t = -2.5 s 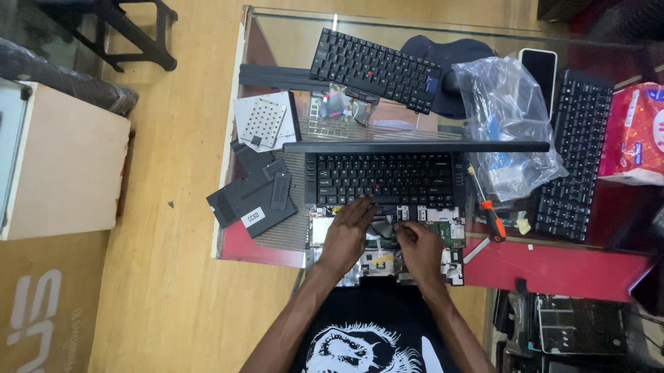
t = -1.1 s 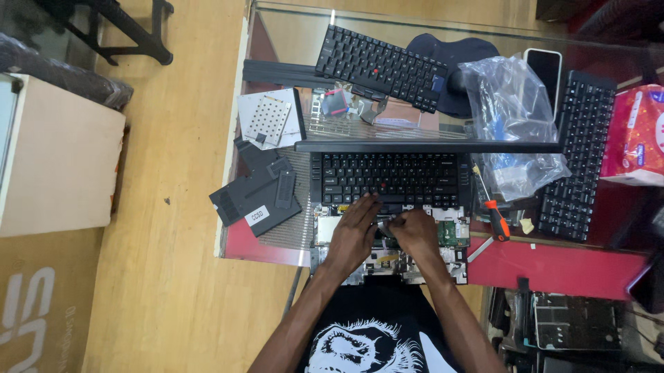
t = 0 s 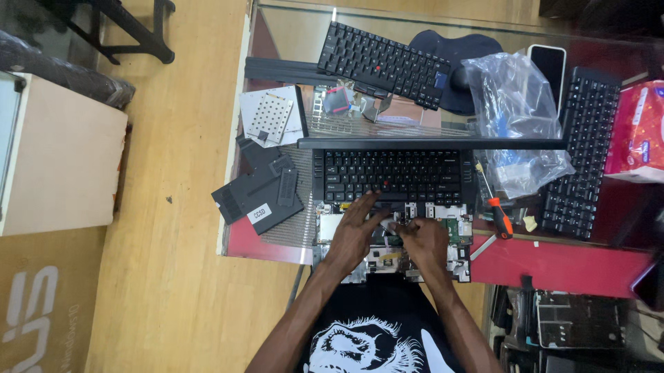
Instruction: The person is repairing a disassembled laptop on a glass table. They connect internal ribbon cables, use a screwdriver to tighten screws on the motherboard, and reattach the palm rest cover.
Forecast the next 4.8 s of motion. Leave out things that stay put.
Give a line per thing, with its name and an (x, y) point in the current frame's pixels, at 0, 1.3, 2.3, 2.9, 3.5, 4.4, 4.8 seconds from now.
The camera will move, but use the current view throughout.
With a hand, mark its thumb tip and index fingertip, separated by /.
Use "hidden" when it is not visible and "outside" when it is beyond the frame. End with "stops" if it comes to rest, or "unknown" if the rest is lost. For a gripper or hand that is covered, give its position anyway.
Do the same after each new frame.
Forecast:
left hand: (374, 223)/(390, 211) (385, 230)/(387, 222) (389, 229)/(390, 219) (385, 228)/(388, 217) (383, 225)/(386, 215) (382, 224)/(386, 215) (396, 243)/(397, 225)
right hand: (395, 219)/(403, 236) (413, 213)/(405, 222) (404, 242)/(395, 238) (406, 244)/(394, 234) (395, 242)/(389, 235) (407, 278)/(408, 259) (399, 253)/(396, 237)

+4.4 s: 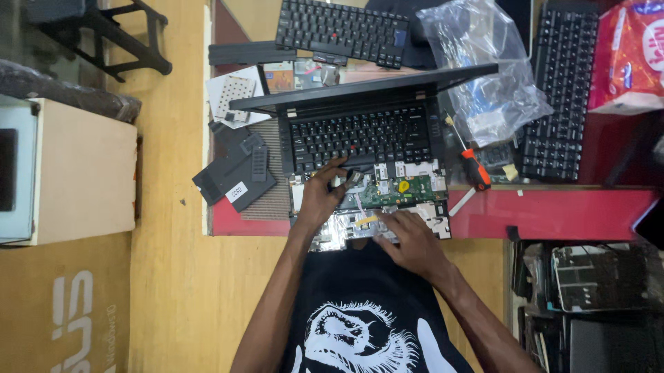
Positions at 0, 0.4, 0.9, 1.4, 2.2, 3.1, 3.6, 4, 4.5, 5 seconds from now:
orange and black screwdriver: (471, 162) (471, 162) (471, 162) (471, 162) (471, 162) (472, 158) (488, 193) (490, 199) (476, 197) (471, 204)
keyboard ribbon cable: (353, 179) (354, 194) (353, 193) (360, 189) (351, 182) stops
left hand: (346, 186)/(349, 177) (360, 202)/(359, 184) (355, 195)/(356, 185) (358, 194)/(358, 189) (345, 192)/(354, 172) (356, 184)/(355, 171) (374, 172)/(380, 158) (378, 172)/(394, 153) (366, 189)/(363, 161) (366, 179)/(367, 168)
right hand: (375, 236)/(375, 218) (368, 214)/(364, 198) (366, 207)/(361, 196) (364, 204)/(361, 199) (381, 168)/(376, 146) (469, 171)/(485, 153) (483, 201)/(491, 186) (505, 194)/(513, 188) (500, 176)/(503, 186) (499, 169)/(498, 197)

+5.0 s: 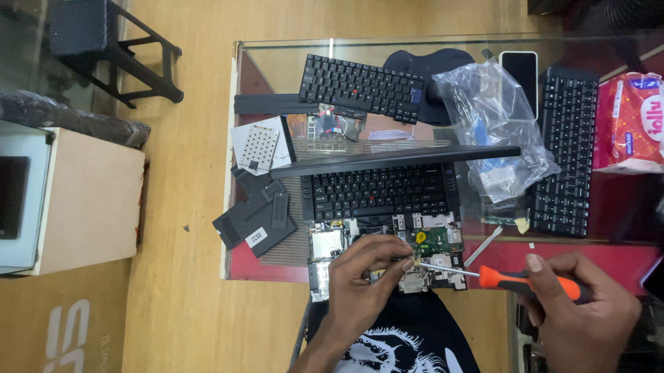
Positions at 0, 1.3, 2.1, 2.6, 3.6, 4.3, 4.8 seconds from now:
orange and black screwdriver: (503, 280) (392, 262) (383, 274) (387, 276) (393, 289) (409, 266) (365, 232)
left hand: (411, 262)/(411, 251) (297, 254)/(299, 245) (302, 245)/(307, 241) (303, 247)/(311, 241) (326, 267)/(331, 267) (333, 257)/(331, 235) (317, 224)/(323, 212)
right hand: (532, 253)/(531, 279) (432, 244)/(432, 254) (419, 272)/(428, 269) (418, 277)/(431, 274) (419, 300)/(424, 296) (430, 271)/(440, 262) (382, 240)/(390, 224)

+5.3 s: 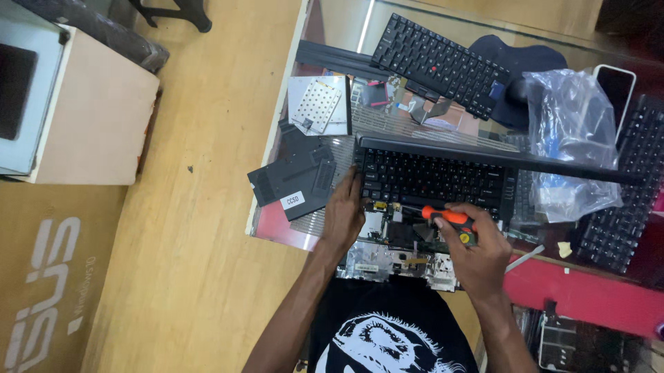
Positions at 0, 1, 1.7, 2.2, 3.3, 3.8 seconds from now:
black disassembled laptop: (430, 197) (435, 199) (434, 201) (430, 200) (436, 197) (446, 188)
orange and black screwdriver: (435, 213) (512, 266) (495, 250) (498, 255) (556, 221) (569, 147)
left hand: (370, 199)/(363, 174) (359, 200)/(370, 173) (360, 204)/(372, 174) (368, 198)/(373, 177) (396, 203)/(380, 169) (402, 204)/(384, 167)
right hand: (440, 219)/(454, 212) (509, 232)/(503, 235) (504, 217)/(498, 225) (499, 220)/(498, 230) (525, 213)/(583, 172) (570, 99)/(587, 21)

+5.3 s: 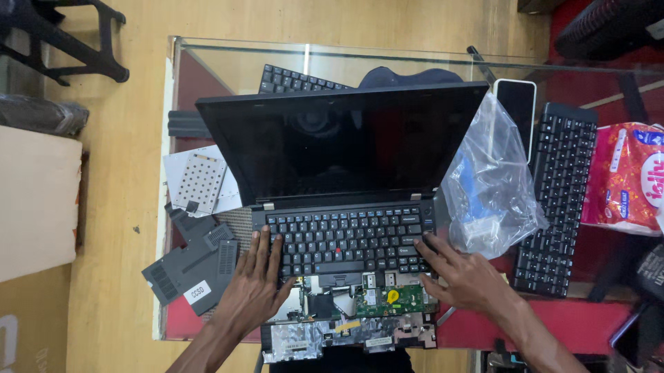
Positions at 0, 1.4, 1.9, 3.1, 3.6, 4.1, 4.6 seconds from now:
orange and black screwdriver: hidden (453, 268) hidden (403, 300) (301, 294) (293, 284) hidden
left hand: (296, 282)/(279, 237) (291, 280)/(272, 236) (288, 277)/(272, 235) (274, 273)/(275, 239) (271, 280)/(280, 253) stops
right hand: (420, 278)/(416, 241) (424, 273)/(420, 247) (419, 275)/(419, 246) (399, 258)/(406, 260) (315, 269)/(312, 266) (310, 264)/(310, 264) (260, 310)/(285, 303)

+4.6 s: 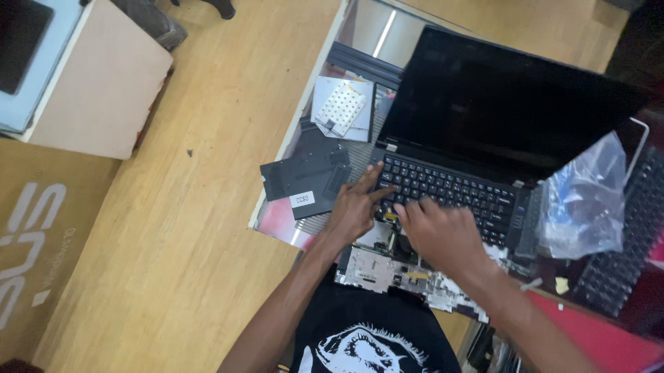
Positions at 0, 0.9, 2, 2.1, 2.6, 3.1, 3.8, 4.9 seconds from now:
orange and black screwdriver: hidden hidden hidden hidden (491, 243) (596, 332) (577, 328) (562, 320)
left hand: (378, 208)/(397, 189) (377, 209)/(391, 193) (379, 206)/(392, 191) (378, 203)/(392, 186) (403, 245)/(413, 234) (502, 330)/(504, 314) (517, 331)/(522, 322) (469, 297)/(475, 297)
right hand: (398, 215)/(416, 219) (398, 217)/(394, 197) (388, 209)/(383, 192) (396, 218)/(384, 202) (494, 227)/(498, 233) (639, 337)/(646, 324) (604, 351)/(630, 345) (583, 321)/(601, 315)

